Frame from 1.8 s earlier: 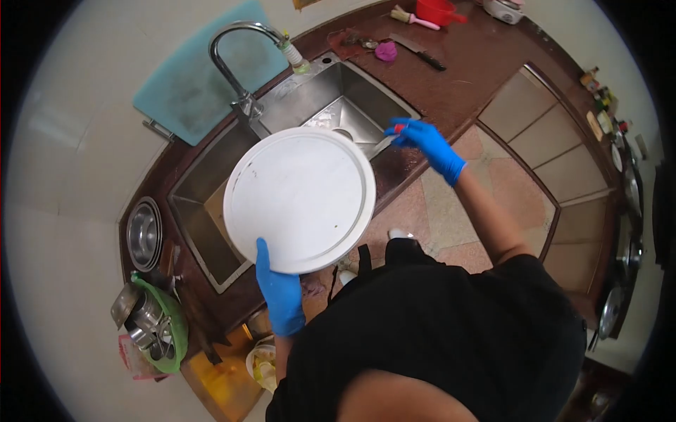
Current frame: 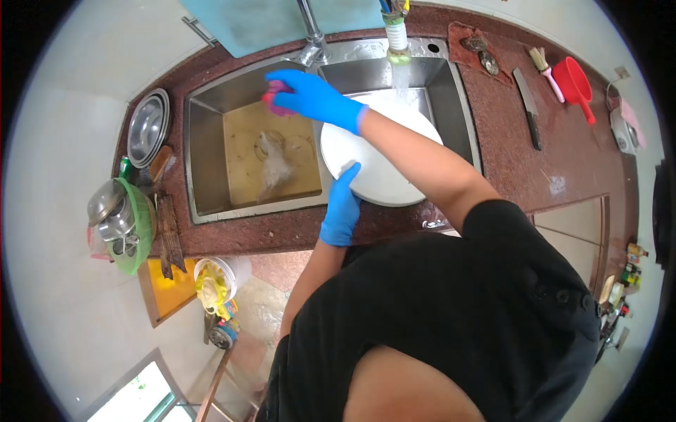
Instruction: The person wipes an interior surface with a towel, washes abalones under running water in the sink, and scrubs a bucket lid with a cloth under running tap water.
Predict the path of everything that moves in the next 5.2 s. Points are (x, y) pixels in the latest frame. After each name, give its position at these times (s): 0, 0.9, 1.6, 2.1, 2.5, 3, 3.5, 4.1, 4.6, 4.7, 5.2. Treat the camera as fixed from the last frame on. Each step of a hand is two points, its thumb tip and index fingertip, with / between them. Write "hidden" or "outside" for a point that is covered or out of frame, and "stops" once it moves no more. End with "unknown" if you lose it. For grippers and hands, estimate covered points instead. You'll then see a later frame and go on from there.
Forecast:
white round bucket lid: (380, 151) (393, 169) (382, 164) (382, 166) (385, 161) (384, 164) (376, 156) stops
purple cloth: (277, 99) (382, 140) (359, 123) (371, 125) (353, 138) (349, 128) (339, 133) (348, 124) (376, 113) (360, 116) (370, 112)
left hand: (355, 166)/(357, 159) (363, 195)/(367, 188) (360, 198)/(360, 190) (362, 195)/(364, 189) (365, 193)/(367, 188) (362, 193)/(365, 188) (359, 188)/(364, 186) (356, 190)/(359, 188) stops
right hand: (276, 101)/(278, 95) (363, 149)/(353, 138) (346, 127)/(347, 126) (355, 116)/(361, 118) (341, 149)/(334, 144) (337, 126)/(355, 111) (322, 146)/(326, 123) (331, 139)/(335, 125) (335, 128)/(347, 117) (328, 142)/(335, 129) (338, 131)/(346, 118)

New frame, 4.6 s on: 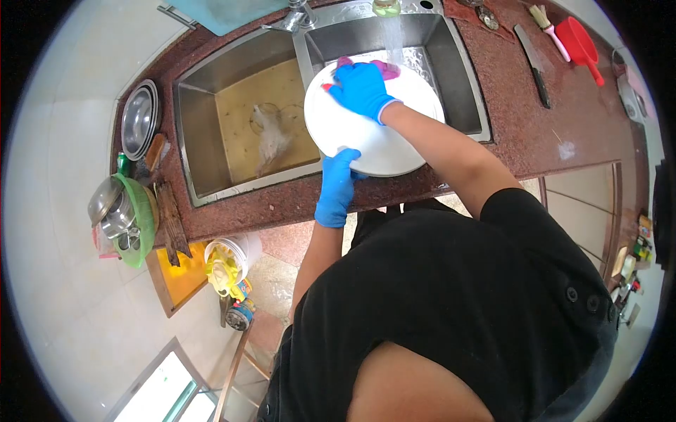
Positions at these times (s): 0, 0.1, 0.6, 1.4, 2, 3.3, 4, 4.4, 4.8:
white round bucket lid: (374, 116) (374, 115) (375, 118) (374, 120) (371, 114) (364, 110) (332, 90) (371, 75) (410, 66)
purple cloth: (370, 71) (352, 75) (363, 71) (360, 82) (359, 70) (335, 106) (344, 114) (408, 107) (450, 79)
left hand: (354, 150)/(358, 151) (355, 151)/(358, 152) (355, 153)/(359, 152) (350, 152)/(353, 153) (346, 149)/(350, 152) (304, 133)/(326, 122) (320, 114)/(320, 106) (363, 71)/(356, 62) (390, 41)/(393, 34)
right hand: (327, 91)/(340, 78) (320, 105)/(327, 91) (331, 93)/(338, 79) (326, 111)/(321, 96) (332, 90)/(323, 78) (316, 130)/(308, 118) (336, 124)/(325, 111) (409, 98)/(397, 81) (456, 74)/(447, 53)

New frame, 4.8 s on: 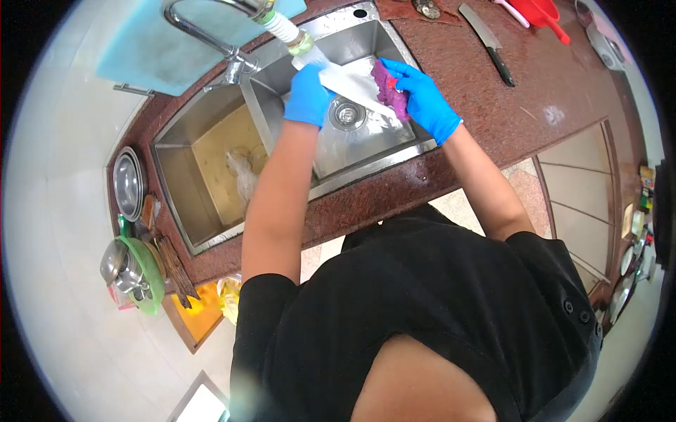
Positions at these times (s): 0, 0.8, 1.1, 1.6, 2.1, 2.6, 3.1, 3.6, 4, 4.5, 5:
white round bucket lid: (351, 88) (342, 102) (324, 104) (305, 103) (310, 100) (306, 107) (295, 109) (309, 110) (315, 93) (338, 95) (345, 104)
purple cloth: (390, 91) (343, 132) (324, 90) (354, 120) (303, 147) (354, 109) (330, 143) (295, 104) (358, 125) (433, 116) (424, 119)
left hand: (323, 68)/(326, 59) (330, 137)/(330, 127) (313, 133)/(316, 120) (266, 144)/(278, 130) (271, 141)/(291, 128) (272, 143)/(285, 128) (258, 149)/(273, 133) (278, 140)/(288, 128) (297, 97)/(293, 84) (314, 86)/(308, 67) (307, 110)/(314, 104)
right hand: (394, 85)/(381, 64) (348, 135)/(344, 113) (325, 103)/(324, 88) (367, 124)/(360, 123) (320, 155)/(310, 145) (356, 117)/(355, 115) (342, 140)/(333, 140) (285, 119)/(273, 110) (368, 130)/(354, 118) (442, 118)/(432, 97) (430, 122)/(420, 103)

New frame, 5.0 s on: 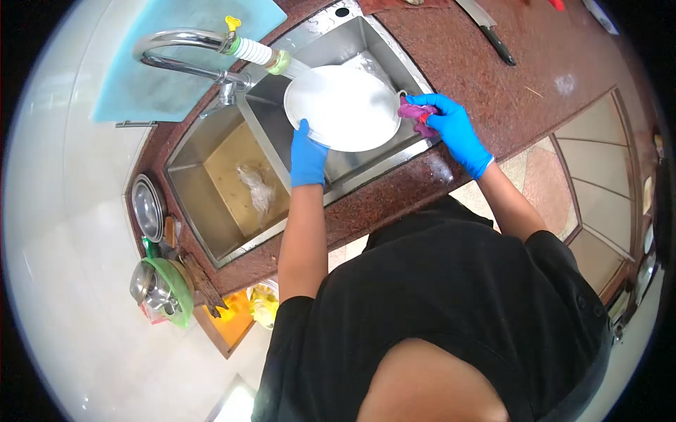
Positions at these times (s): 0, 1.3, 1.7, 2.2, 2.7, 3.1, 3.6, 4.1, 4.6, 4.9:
white round bucket lid: (342, 108) (310, 164) (314, 163) (321, 164) (299, 188) (279, 191) (261, 186) (267, 165) (270, 166) (275, 155)
purple cloth: (419, 116) (301, 166) (262, 154) (299, 116) (267, 132) (232, 141) (200, 136) (259, 180) (311, 136) (284, 196)
left hand: (304, 120)/(311, 112) (264, 199)/(265, 186) (265, 194)/(265, 182) (269, 192)/(268, 180) (255, 217)/(251, 205) (231, 214)/(222, 202) (218, 202)/(205, 189) (220, 196)/(232, 177) (233, 194)/(230, 181) (242, 185)/(238, 175)
right hand: (426, 118)/(413, 100) (302, 185)/(281, 174) (268, 153)/(257, 155) (275, 138)/(274, 133) (280, 126)/(271, 123) (246, 136)/(234, 126) (220, 120)/(202, 118) (254, 196)/(236, 188) (323, 138)/(314, 132) (296, 202)/(284, 193)

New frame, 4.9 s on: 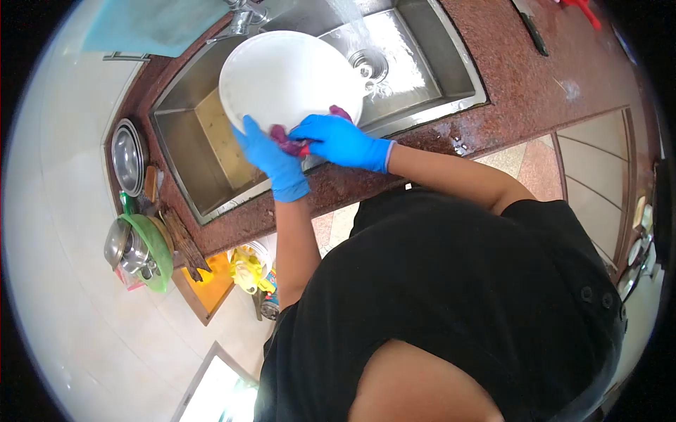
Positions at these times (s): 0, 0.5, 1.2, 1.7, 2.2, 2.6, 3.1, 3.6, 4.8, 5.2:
white round bucket lid: (292, 91) (275, 107) (286, 103) (287, 97) (318, 112) (318, 92) (359, 49) (358, 46) (380, 36) (348, 33)
purple cloth: (299, 137) (334, 85) (265, 83) (264, 99) (335, 75) (380, 15) (399, 37) stops
left hand: (247, 122)/(242, 112) (230, 148)/(227, 132) (238, 145)/(239, 134) (240, 138)/(238, 127) (257, 148)/(258, 135) (270, 101)/(263, 89) (323, 11)/(320, 4) (368, 5)/(370, 2) (327, 58)/(331, 56) (306, 70)/(298, 59)
right hand: (313, 146)/(299, 134) (329, 73)/(322, 68) (254, 76)/(250, 71) (243, 107)/(244, 104) (317, 51)/(318, 48) (380, 7)/(379, 1) outside (392, 10)/(384, 3) (448, 13)/(427, 14) (444, 17)/(433, 10)

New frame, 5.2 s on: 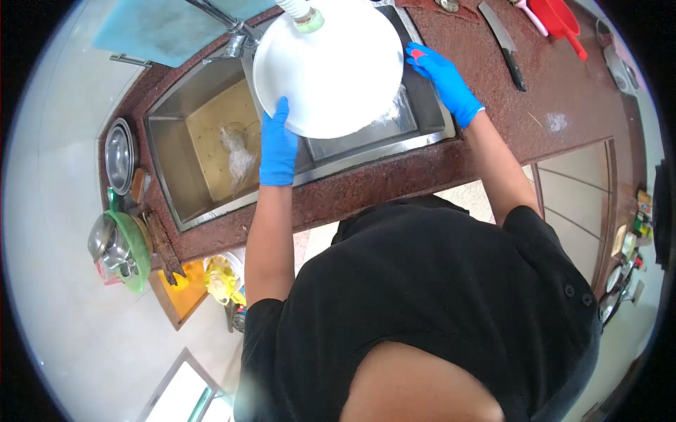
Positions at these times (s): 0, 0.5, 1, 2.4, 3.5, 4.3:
white round bucket lid: (328, 66) (309, 65) (350, 58) (292, 71) (244, 121) (258, 128)
purple cloth: (378, 72) (378, 72) (378, 72) (378, 72) (378, 72) (357, 70)
left hand: (286, 100)/(282, 88) (273, 76)/(271, 70) (321, 54)/(315, 47) (248, 117)/(253, 105) (238, 168)/(232, 161) (272, 173)/(251, 169)
right hand: (419, 55)/(411, 47) (455, 73)/(442, 65) unknown

